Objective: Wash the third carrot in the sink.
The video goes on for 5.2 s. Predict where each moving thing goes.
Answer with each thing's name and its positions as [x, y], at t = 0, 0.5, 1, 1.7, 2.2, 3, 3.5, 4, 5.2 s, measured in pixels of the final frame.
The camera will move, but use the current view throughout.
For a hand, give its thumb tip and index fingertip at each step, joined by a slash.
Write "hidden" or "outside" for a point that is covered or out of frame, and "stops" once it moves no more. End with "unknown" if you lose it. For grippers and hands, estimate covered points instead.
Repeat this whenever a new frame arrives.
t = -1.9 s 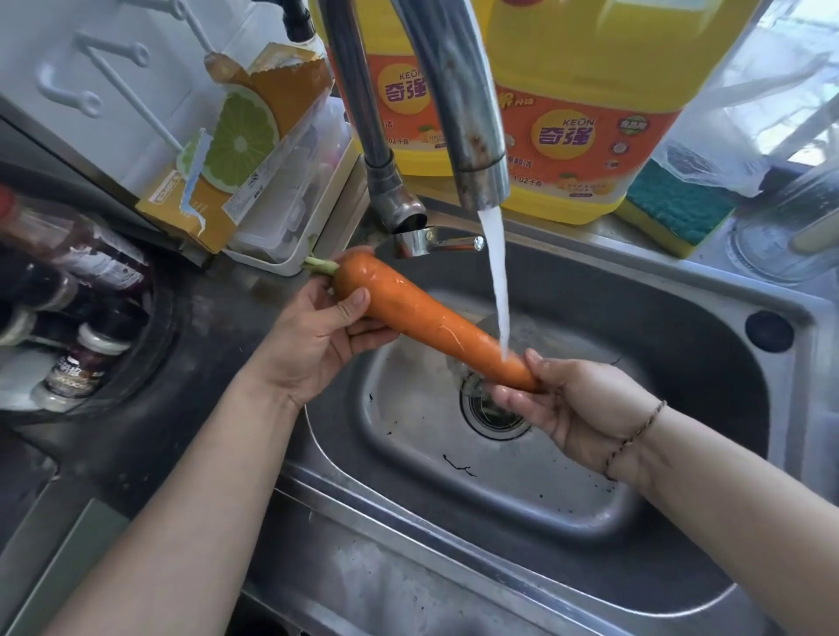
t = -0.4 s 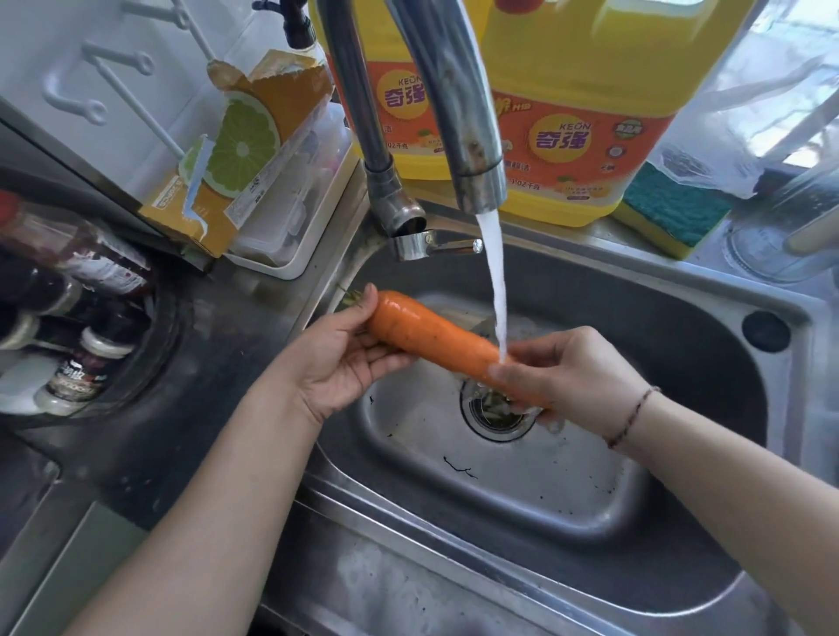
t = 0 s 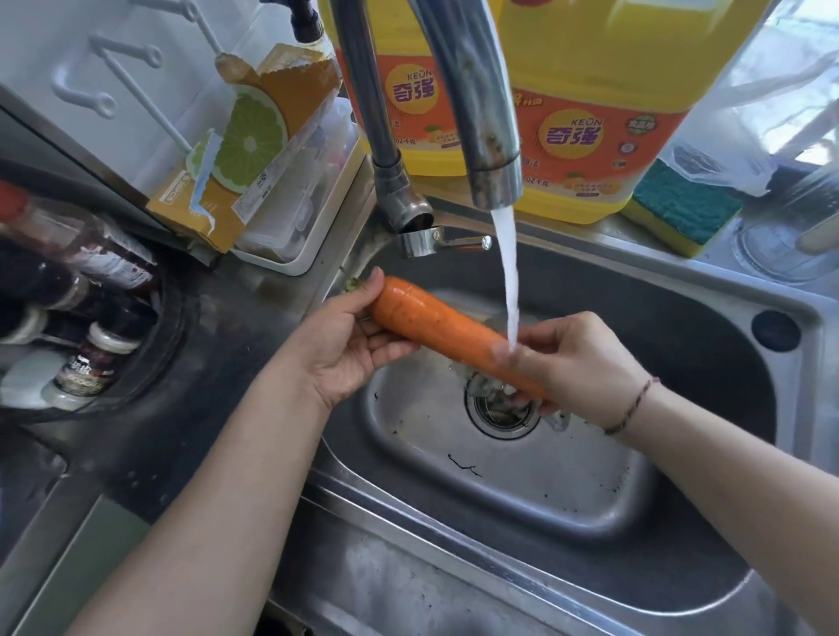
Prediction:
large orange carrot: [461, 338] [473, 365] [477, 352] [470, 358] [480, 353] [475, 337] [473, 371] [496, 368] [494, 378]
left hand: [387, 272]/[405, 301] [409, 287]/[420, 311] [412, 279]/[424, 303] [409, 281]/[421, 306] [421, 264]/[433, 297] [417, 276]/[418, 294] [411, 298]/[414, 313] [428, 310]/[435, 317] [440, 306]/[433, 327]
right hand: [489, 343]/[491, 356] [500, 389]/[496, 376] [497, 361]/[496, 367] [496, 385]/[487, 375] [492, 398]/[495, 388] [490, 342]/[491, 328] [519, 337]/[522, 372] [500, 382]/[506, 410] [477, 362]/[485, 382]

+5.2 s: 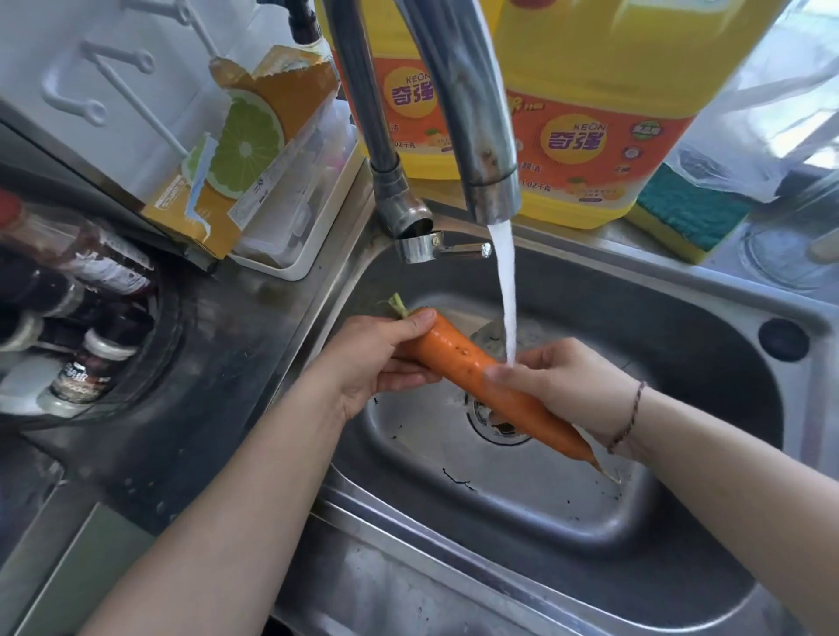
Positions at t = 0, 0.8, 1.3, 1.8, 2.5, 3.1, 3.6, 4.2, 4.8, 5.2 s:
large orange carrot: [493, 387] [490, 385] [488, 367] [478, 367] [462, 341] [468, 338] [462, 339] [463, 340] [466, 348] [457, 341]
left hand: [439, 313]/[432, 334] [446, 298]/[445, 315] [419, 289]/[438, 303] [409, 297]/[426, 309] [385, 288]/[391, 284] [382, 287]/[399, 281] [391, 277]/[398, 280] [390, 269]/[393, 277] [403, 277]/[405, 281] [387, 270]/[388, 276]
right hand: [476, 371]/[484, 391] [509, 411]/[479, 392] [496, 364]/[484, 372] [506, 394]/[510, 380] [525, 367]/[528, 397] [529, 357]/[539, 416] [502, 351]/[516, 400] [510, 382]/[495, 377] [514, 384]/[504, 397] [513, 389]/[490, 379]

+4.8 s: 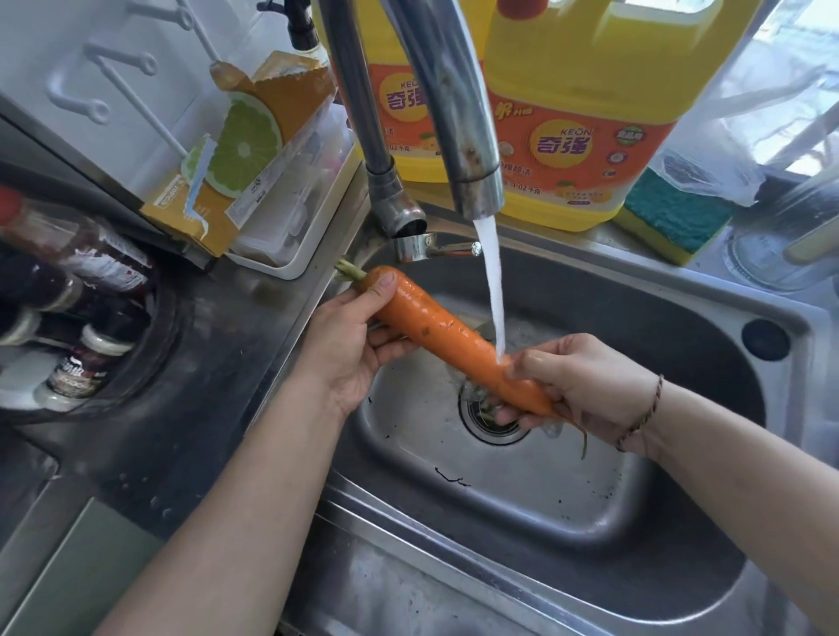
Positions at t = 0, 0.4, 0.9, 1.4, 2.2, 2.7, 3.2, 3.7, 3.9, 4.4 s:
large orange carrot: [458, 345] [449, 338] [441, 329] [430, 325] [425, 318] [418, 333] [430, 329] [425, 316] [412, 319] [466, 334]
left hand: [397, 275]/[399, 280] [381, 269]/[383, 274] [385, 267]/[380, 285] [356, 264]/[362, 272] [353, 275]/[367, 263] [353, 276]/[360, 262] [360, 299]/[374, 291] [359, 295]/[364, 264] [334, 284]/[353, 282] [386, 311]/[395, 288]
right hand: [504, 380]/[494, 394] [503, 385]/[481, 376] [472, 364]/[504, 379] [525, 374]/[483, 360] [511, 369]/[491, 357] [507, 370]/[482, 376] [521, 354]/[510, 348] [539, 343]/[531, 333] [533, 351]/[530, 343] [613, 387]/[615, 378]

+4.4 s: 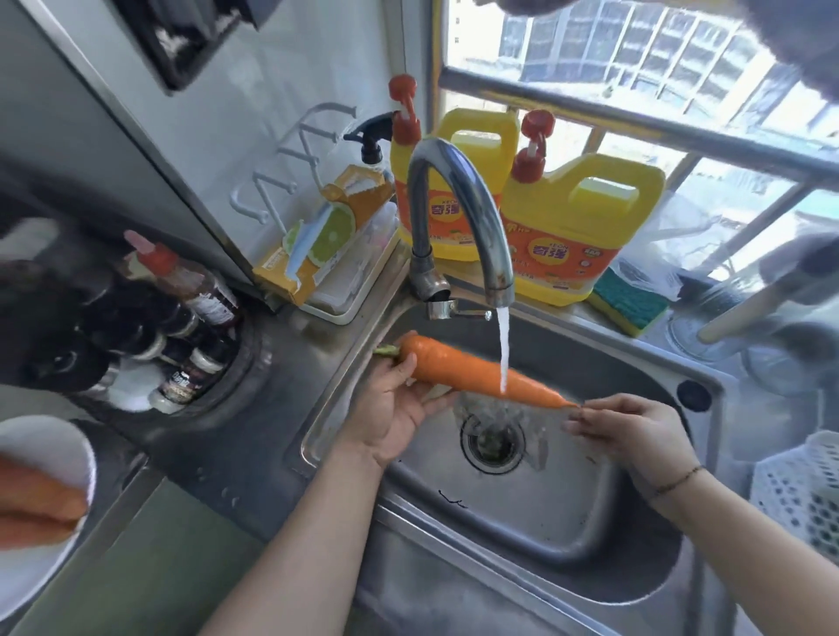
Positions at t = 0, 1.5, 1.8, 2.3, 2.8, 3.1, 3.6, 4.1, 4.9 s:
large orange carrot: [478, 375] [509, 405] [507, 406] [502, 399] [506, 403] [512, 402] [505, 404] [491, 399] [451, 458]
left hand: [426, 355]/[428, 338] [507, 374]/[463, 359] [525, 383]/[467, 356] [477, 366]/[485, 370] [482, 362]/[496, 377] [498, 382]/[501, 379] [506, 389]/[497, 381] [444, 375]/[438, 364] [358, 425]/[354, 432]
right hand: [581, 420]/[581, 414] [540, 449]/[545, 465] [532, 445]/[533, 461] [547, 450]/[537, 436] [536, 462]/[532, 440] [543, 462]/[543, 436] [543, 470]/[548, 421] [550, 450]/[553, 419] [515, 511]/[508, 501]

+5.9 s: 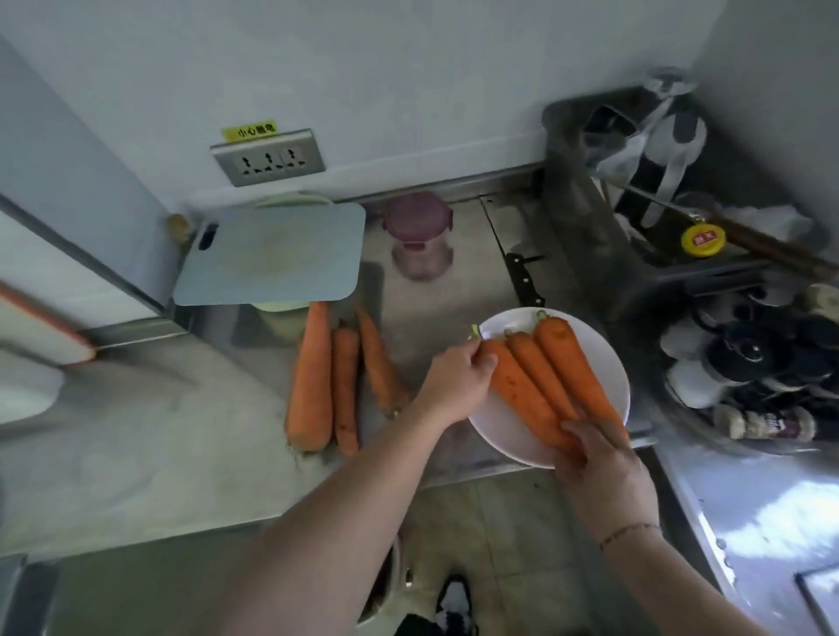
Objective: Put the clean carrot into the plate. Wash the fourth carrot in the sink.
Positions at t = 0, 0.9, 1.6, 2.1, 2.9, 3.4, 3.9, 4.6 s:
slender orange carrot: [379, 363] [381, 359] [580, 457] outside outside outside outside outside
left hand: [491, 353]/[490, 351] [382, 366]/[399, 337] [596, 490]/[620, 439] outside outside outside outside outside
right hand: [555, 458]/[560, 430] [371, 392]/[401, 388] [614, 456]/[603, 480] outside outside outside outside outside

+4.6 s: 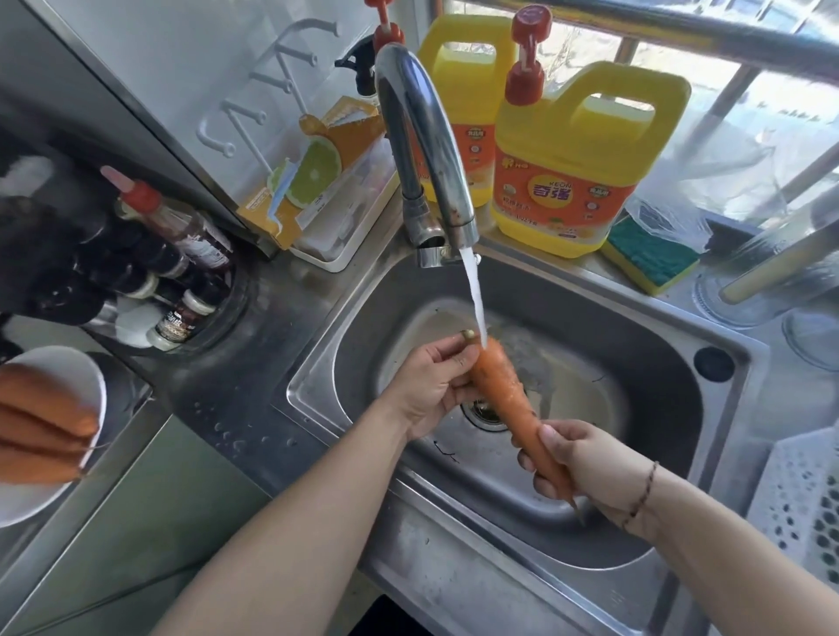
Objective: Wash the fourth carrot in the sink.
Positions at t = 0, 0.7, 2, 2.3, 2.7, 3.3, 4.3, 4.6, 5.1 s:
slender orange carrot: [519, 416] [525, 414] [514, 417] [509, 416] [504, 414] [506, 419] [502, 411] [498, 409] [497, 407]
left hand: [479, 350]/[492, 340] [487, 354]/[497, 335] [480, 338]/[491, 333] [478, 339]/[489, 336] [481, 340]/[493, 336] [479, 339]/[494, 336] [469, 326]/[486, 336] stops
right hand: [533, 429]/[518, 449] [537, 425]/[514, 450] [487, 378]/[495, 378] [481, 338]/[502, 392] [482, 336]/[512, 393] [490, 337]/[508, 385] [481, 340]/[496, 384] stops

